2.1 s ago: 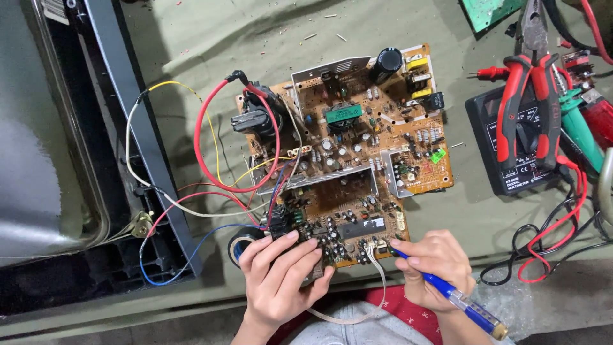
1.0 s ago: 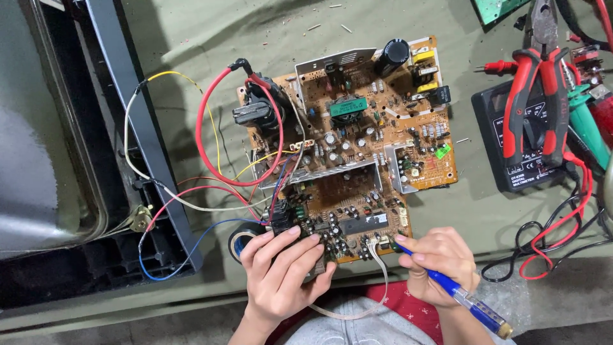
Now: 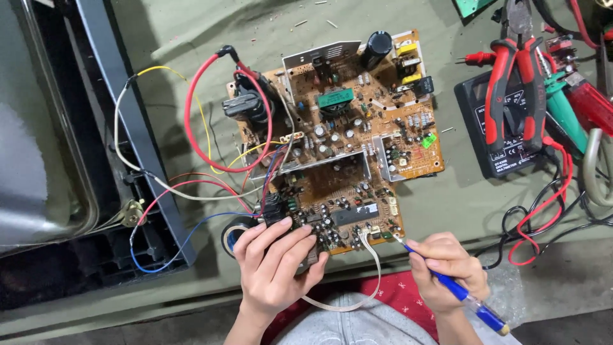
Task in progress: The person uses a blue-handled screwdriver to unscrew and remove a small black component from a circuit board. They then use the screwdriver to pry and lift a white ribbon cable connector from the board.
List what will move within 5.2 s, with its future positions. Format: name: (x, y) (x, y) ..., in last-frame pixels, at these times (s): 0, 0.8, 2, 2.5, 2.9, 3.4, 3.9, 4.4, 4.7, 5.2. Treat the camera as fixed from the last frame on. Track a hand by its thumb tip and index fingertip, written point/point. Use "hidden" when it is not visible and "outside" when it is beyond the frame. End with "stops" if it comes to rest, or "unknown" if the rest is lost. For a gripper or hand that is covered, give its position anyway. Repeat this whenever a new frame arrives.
blue-handled screwdriver: (454, 288) (465, 293) (459, 296) (454, 295) (453, 294) (444, 294) (437, 290) (435, 287) (433, 287) (423, 295)
left hand: (325, 252)/(313, 241) (342, 274)/(328, 261) (412, 273)/(406, 242) (406, 264)/(406, 241) (402, 261)/(405, 241) (403, 261)/(395, 233) (400, 259)/(397, 232) stops
right hand: (411, 254)/(428, 266) (417, 261)/(436, 270) (413, 261)/(439, 265) (408, 257)/(437, 264) (413, 262)/(437, 267) (412, 261)/(431, 269) (407, 259)/(425, 266) (407, 257)/(423, 266) (405, 257)/(421, 266) (398, 264)/(416, 272)

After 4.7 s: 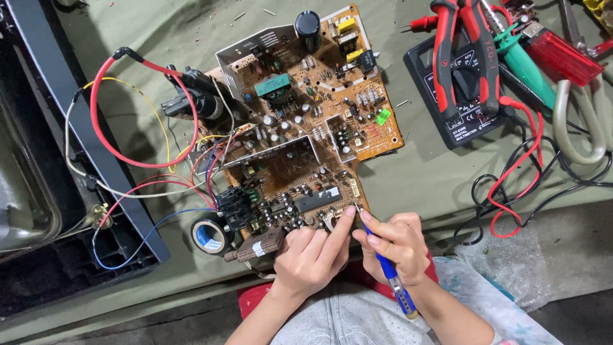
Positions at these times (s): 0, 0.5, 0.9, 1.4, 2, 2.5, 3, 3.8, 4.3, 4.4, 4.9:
blue-handled screwdriver: (386, 263) (381, 272) (390, 274) (391, 271) (397, 271) (401, 272) (397, 276) (394, 273) (381, 279) (376, 278) (386, 252)
left hand: (346, 235)/(350, 209) (347, 236)/(348, 210) (345, 235)/(348, 221) (345, 231)/(348, 216) (348, 229)/(350, 215) (348, 232)/(344, 218) (346, 257)/(344, 238) (315, 265)/(316, 251) (315, 258)/(312, 243) (315, 258)/(312, 243) (311, 261)/(310, 246)
right hand: (358, 235)/(373, 242) (359, 244)/(371, 249) (368, 243)/(381, 252) (364, 242)/(378, 247) (363, 245)/(379, 247) (369, 247)/(385, 248) (359, 244)/(375, 245) (356, 245)/(371, 248) (347, 247)/(364, 250) (342, 245)/(360, 250) (343, 231)/(361, 234)

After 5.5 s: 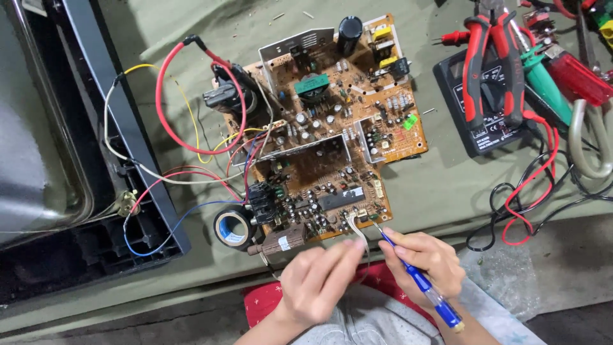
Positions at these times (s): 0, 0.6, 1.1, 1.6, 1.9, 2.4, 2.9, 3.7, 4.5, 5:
blue-handled screwdriver: (417, 275) (417, 277) (422, 260) (445, 266) (433, 271) (442, 269) (435, 265) (439, 269) (364, 297) (334, 294)
left hand: (355, 252)/(357, 241) (372, 229)/(376, 214) (369, 232)/(379, 211) (375, 232)/(379, 212) (373, 229)/(379, 212) (375, 230)/(381, 211) (370, 231)/(380, 211) (325, 265)/(337, 247) (287, 249)/(275, 237) (284, 249)/(275, 236)
right hand: (381, 246)/(398, 255) (381, 240)/(399, 247) (385, 232)/(402, 241) (395, 236)/(411, 243) (391, 242)/(406, 242) (398, 241)/(417, 243) (394, 238)/(412, 237) (399, 245)/(417, 245) (336, 261)/(342, 261) (323, 249)/(325, 252)

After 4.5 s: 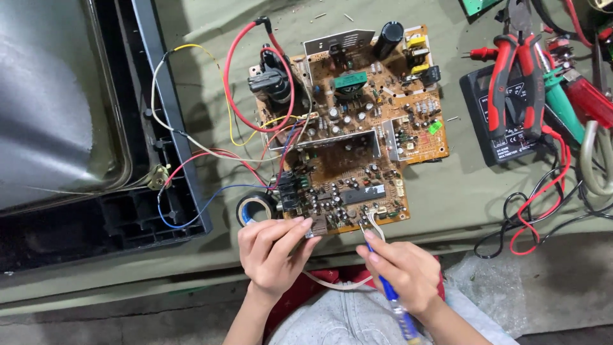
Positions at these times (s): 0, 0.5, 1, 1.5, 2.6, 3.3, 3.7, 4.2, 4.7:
blue-handled screwdriver: (388, 287) (359, 282) (352, 279) (351, 279) (352, 276) (421, 273) (396, 290) (367, 285) (363, 284)
left hand: (317, 234)/(307, 221) (314, 234)/(306, 221) (313, 233)/(305, 221) (312, 234)/(305, 221) (313, 235)/(303, 222) (317, 229)/(309, 210) stops
right hand: (359, 251)/(370, 250) (347, 239)/(352, 241) (343, 233)/(348, 238) (345, 232)/(348, 237) (348, 229)/(351, 240) (387, 245)/(398, 243) (372, 271)/(387, 264) (343, 264)/(354, 258) (339, 259)/(348, 252)

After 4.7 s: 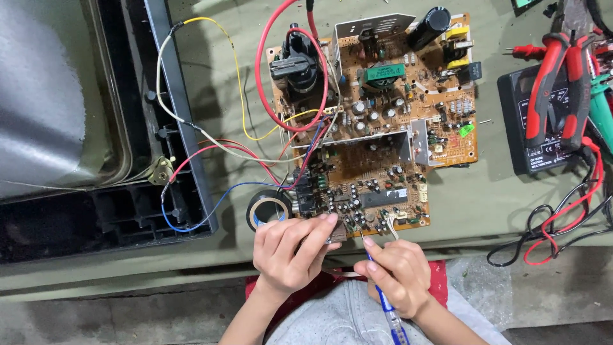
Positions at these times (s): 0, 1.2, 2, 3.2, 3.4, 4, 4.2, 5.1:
blue-handled screwdriver: (385, 299) (385, 295) (383, 300) (382, 308) (376, 307) (366, 304) (363, 305) (416, 327)
left hand: (335, 241)/(332, 216) (335, 237)/(332, 214) (337, 240)/(331, 216) (318, 250)/(310, 223) (310, 250)/(302, 225) (301, 251)/(300, 226) (300, 248)/(301, 227) (330, 249)/(320, 225)
right hand: (357, 268)/(370, 263) (362, 264)/(372, 261) (356, 269)/(367, 265) (351, 275)/(363, 273) (348, 269)/(359, 269) (344, 266)/(349, 267) (341, 268)/(349, 267) (386, 303)/(396, 293)

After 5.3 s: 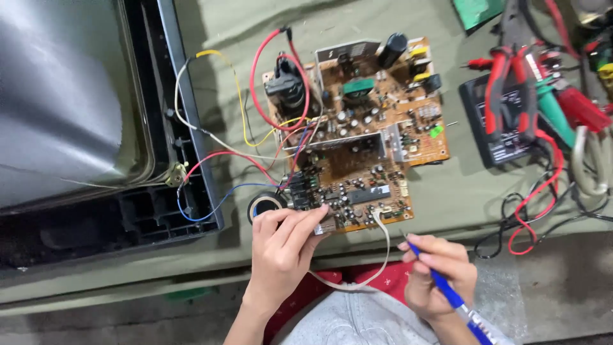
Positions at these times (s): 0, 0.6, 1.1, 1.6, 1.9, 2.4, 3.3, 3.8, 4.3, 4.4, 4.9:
blue-handled screwdriver: (450, 293) (552, 303) (561, 293) (425, 301) (396, 282) (386, 273) (381, 267) stops
brown circuit board: (355, 132) (375, 133) (379, 116) (370, 123) (368, 119) stops
left hand: (319, 227)/(324, 211) (337, 242)/(338, 232) (368, 231)/(368, 219) (332, 239)/(328, 220) (320, 233)/(322, 224) (320, 225)/(318, 218) (320, 221)/(321, 215) (321, 220)/(322, 215) (327, 230)/(318, 225) (338, 234)/(319, 236) (343, 224)/(331, 226)
right hand: (421, 268)/(426, 260) (546, 263)/(510, 247) (555, 254)/(518, 240) (401, 273)/(397, 265) (369, 255)/(377, 256) (360, 245)/(367, 245) stops

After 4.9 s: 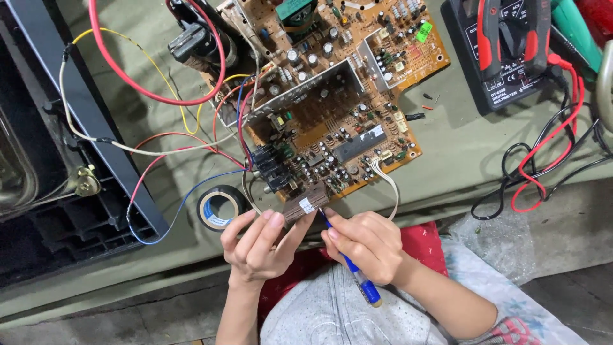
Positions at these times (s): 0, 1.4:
left hand: (311, 207)/(290, 217) (306, 209)/(305, 219)
right hand: (323, 236)/(332, 231) (336, 241)/(342, 236)

